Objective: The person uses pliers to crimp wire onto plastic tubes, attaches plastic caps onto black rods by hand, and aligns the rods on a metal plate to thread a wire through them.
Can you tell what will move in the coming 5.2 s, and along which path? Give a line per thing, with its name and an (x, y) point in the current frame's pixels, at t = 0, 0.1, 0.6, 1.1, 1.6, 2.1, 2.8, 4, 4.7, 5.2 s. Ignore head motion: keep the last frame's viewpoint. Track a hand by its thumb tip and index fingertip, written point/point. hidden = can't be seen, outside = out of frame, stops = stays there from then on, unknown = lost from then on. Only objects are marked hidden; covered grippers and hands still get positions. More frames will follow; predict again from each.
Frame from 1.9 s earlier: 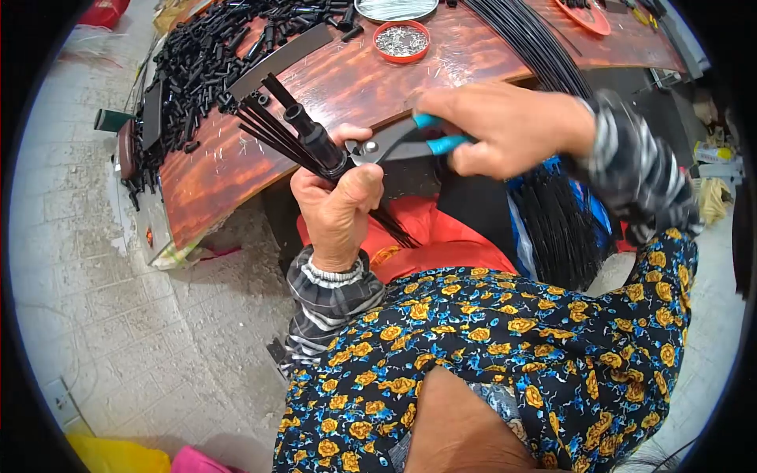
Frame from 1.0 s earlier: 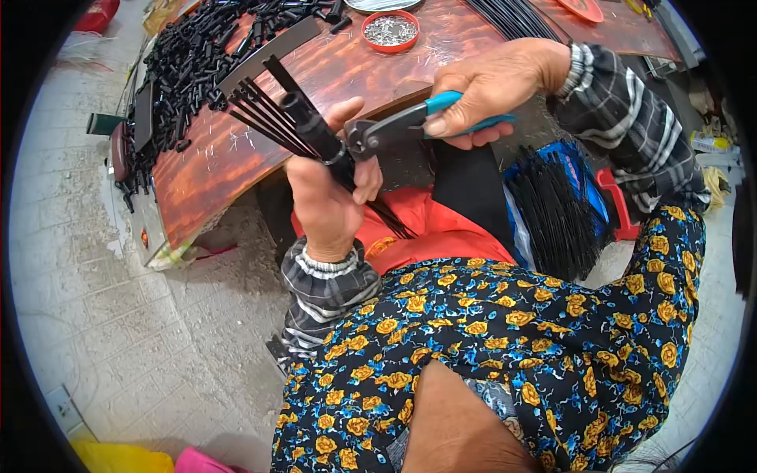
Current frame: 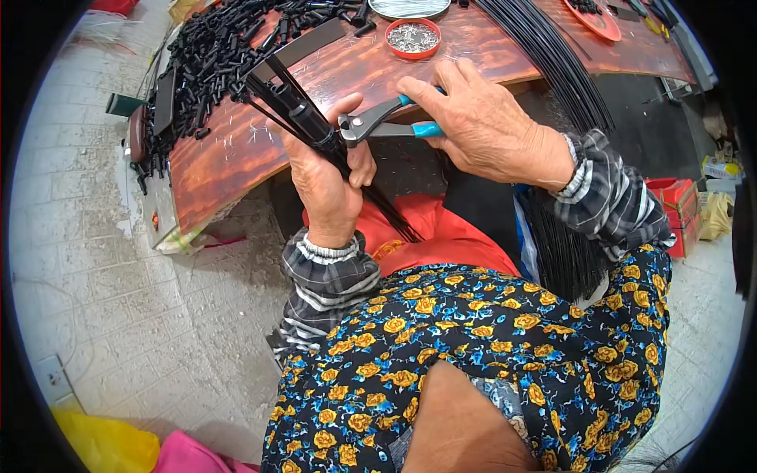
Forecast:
blue-handled pliers: (405, 115) (404, 114) (404, 112) (427, 109) (422, 119) (386, 110) (391, 117) (391, 129) (414, 134) (405, 118)
left hand: (274, 123)/(361, 100) (272, 123)/(360, 100) (263, 129)/(362, 100) (281, 122)/(372, 104) (258, 132)/(349, 105) (258, 133)/(346, 104) (259, 135)/(343, 107) (264, 133)/(339, 106) (259, 141)/(348, 108) (270, 132)/(355, 113)
right hand: (433, 130)/(405, 84) (433, 127)/(404, 79) (429, 106)/(422, 74) (429, 139)/(467, 110) (451, 130)/(449, 116) (426, 100)/(397, 66) (416, 105)/(423, 89) (414, 134)/(420, 117) (414, 152)/(440, 139) (433, 112)/(439, 98)

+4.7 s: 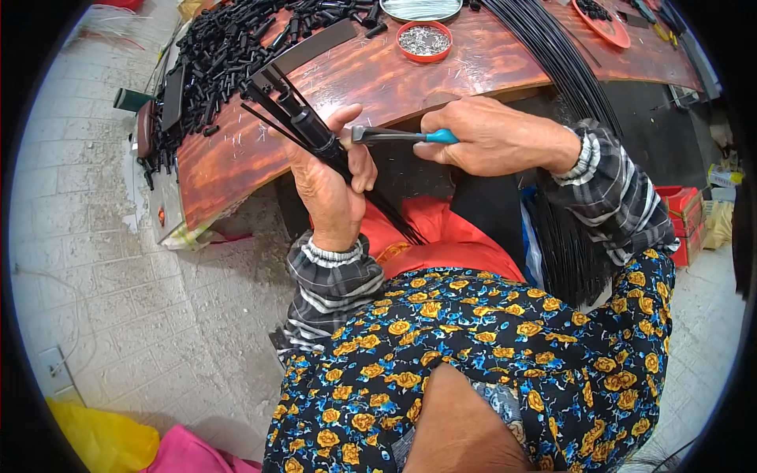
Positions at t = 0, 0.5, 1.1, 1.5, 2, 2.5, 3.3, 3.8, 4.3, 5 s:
blue-handled pliers: (423, 137) (415, 123) (398, 124) (399, 120) (371, 107) (348, 80) stops
bundle of black rods: (338, 163) (342, 168) (335, 163) (337, 162) (320, 164) (287, 190) (301, 228) (385, 174) (316, 174) (318, 145)
left hand: (270, 141)/(359, 110) (281, 132)/(367, 115) (271, 127)/(359, 113) (269, 126)/(355, 107) (249, 131)/(323, 99) (259, 141)/(262, 130) (144, 269)/(152, 248) (313, 204)/(330, 183) (282, 116)/(267, 86) (243, 62)/(280, 62)
right hand: (424, 156)/(450, 144) (444, 116)/(451, 103) (429, 112)/(431, 106) (430, 110)/(432, 103) (392, 106)/(396, 94) (356, 151)/(379, 144) (361, 266)/(327, 192) (363, 199)/(373, 197) (330, 175)/(341, 163) (263, 86)/(284, 83)

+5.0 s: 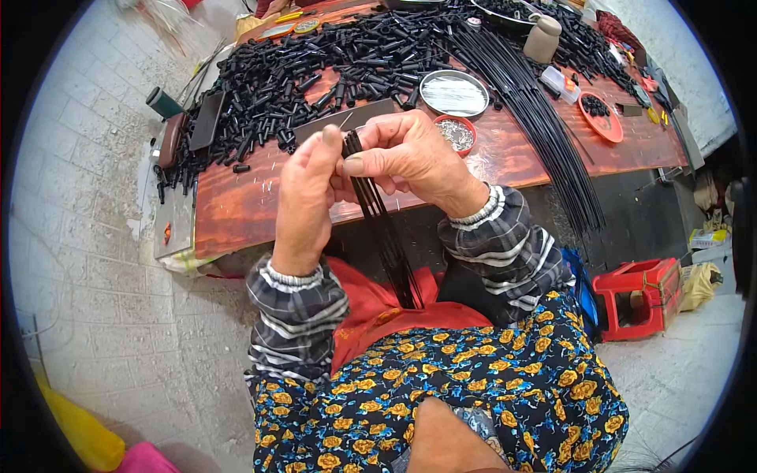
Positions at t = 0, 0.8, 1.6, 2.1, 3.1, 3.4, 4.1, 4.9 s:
bundle of black rods: (381, 225) (382, 231) (383, 220) (383, 193) (392, 199) (376, 249) (376, 264) (375, 262)
small black plastic cap: hidden hidden hidden hidden hidden (307, 118) (304, 159) (307, 162)
left hand: (333, 133)/(359, 142) (334, 153)/(338, 140) (331, 133)/(332, 132) (308, 151)/(308, 143) (300, 107)/(306, 106) (284, 107)/(303, 99) (283, 150)/(304, 132) (282, 155)/(305, 139)
right hand: (347, 161)/(360, 162) (349, 166)/(344, 152) (341, 155)/(341, 152) (365, 133)/(356, 129) (359, 162)/(361, 167) (331, 191)/(341, 201) (327, 206)/(329, 204) (324, 208)/(331, 202)

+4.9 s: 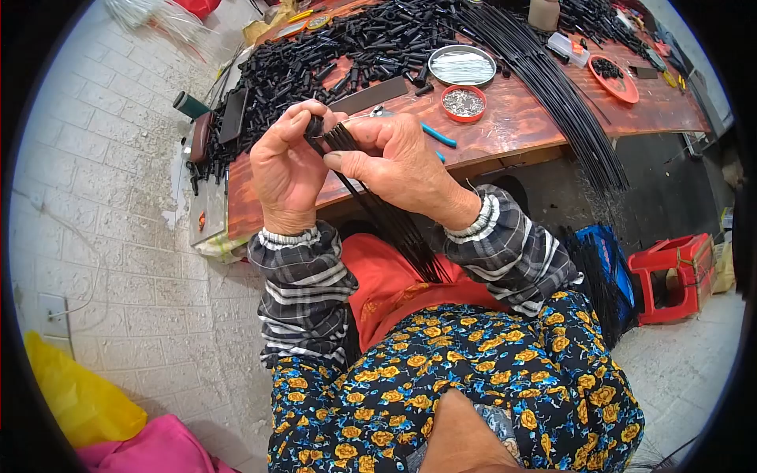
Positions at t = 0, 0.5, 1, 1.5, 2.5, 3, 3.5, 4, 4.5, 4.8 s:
bundle of black rods: (381, 209) (383, 210) (386, 204) (382, 198) (382, 189) (390, 195) (391, 210) (390, 220) (392, 200) (404, 185)
small black plastic cap: (313, 124) (313, 119) (327, 114) (326, 112) (331, 111) (336, 117) (329, 143) (321, 173) (346, 111) (369, 91)
left hand: (291, 120)/(310, 106) (293, 111)/(312, 96) (308, 108)/(323, 98) (300, 106)/(317, 100) (318, 116)/(329, 97) (323, 119)/(337, 100) (305, 149)/(334, 120) (299, 185)/(339, 152) (336, 120)/(340, 93) (341, 119)/(346, 110)
right hand: (330, 162)/(338, 157) (332, 159)/(354, 161) (337, 150)/(339, 143) (333, 146)/(364, 146) (342, 127)/(346, 135) (345, 131)/(369, 147) (344, 161)/(375, 167) (336, 195)/(359, 194) (349, 140)/(363, 145) (373, 112)/(402, 130)

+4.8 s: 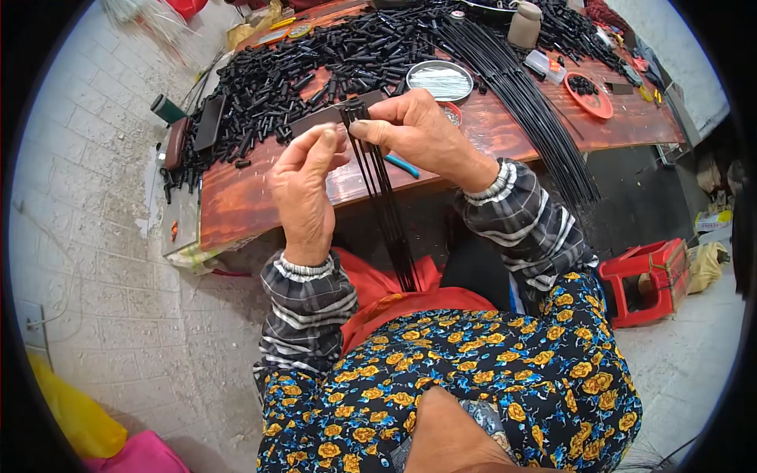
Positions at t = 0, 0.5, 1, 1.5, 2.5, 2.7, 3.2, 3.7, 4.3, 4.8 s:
blue-handled pliers: (393, 160) (393, 160) (393, 160) (393, 160) (393, 160) (393, 160) (378, 145) (373, 215) (369, 195) (372, 209)
bundle of black rods: (382, 201) (379, 204) (378, 207) (370, 192) (351, 222) (348, 230) (329, 245) (332, 249) (348, 250) (345, 262)
small black plastic cap: (351, 106) (352, 113) (352, 119) (326, 141) (326, 176) (329, 190) (297, 223) (294, 215) (316, 214) (318, 237)
left hand: (322, 134)/(327, 124) (338, 124)/(337, 121) (351, 132)/(372, 109) (334, 145)/(359, 132) (301, 172)/(339, 184) (308, 182)/(343, 197) (270, 219)/(316, 224) (259, 211)/(317, 192) (285, 207)/(337, 190) (353, 238)/(340, 209)
right hand: (354, 128)/(382, 147) (356, 133)/(377, 149) (366, 155)/(357, 177) (361, 210)/(363, 211) (356, 171)/(339, 156) (366, 180)/(350, 172) (374, 161)/(386, 136) (376, 229)/(368, 216) (389, 195)/(366, 173) (396, 205)/(367, 182)

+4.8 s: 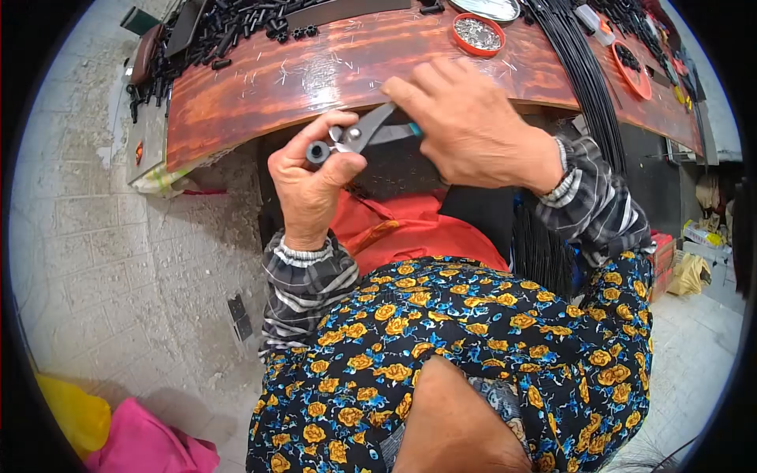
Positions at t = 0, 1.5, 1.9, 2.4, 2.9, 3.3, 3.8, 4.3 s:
blue-handled pliers: (396, 121) (407, 128) (397, 109) (392, 118) (383, 110) (510, 9) (463, 15) outside
bundle of black rods: (352, 189) (355, 175) (353, 170) (355, 172) (357, 171) (367, 148) (416, 137) (419, 135)
small black plastic cap: (317, 153) (319, 127) (312, 117) (315, 116) (316, 112) (327, 99) (397, 95) (392, 81)
left hand: (368, 157)/(351, 116) (262, 94)/(364, 110) (250, 88)/(351, 96) (263, 90)/(347, 94) (262, 90)/(333, 91) (293, 97)/(342, 88) (394, 98)/(414, 98) (385, 81)/(407, 84)
right hand: (429, 121)/(399, 85) (431, 158)/(423, 133) (421, 124)/(396, 73) (404, 127)/(412, 115) (381, 146)/(395, 142) (504, 42)/(512, 36) (488, 34)/(486, 29) (490, 34)/(487, 26)

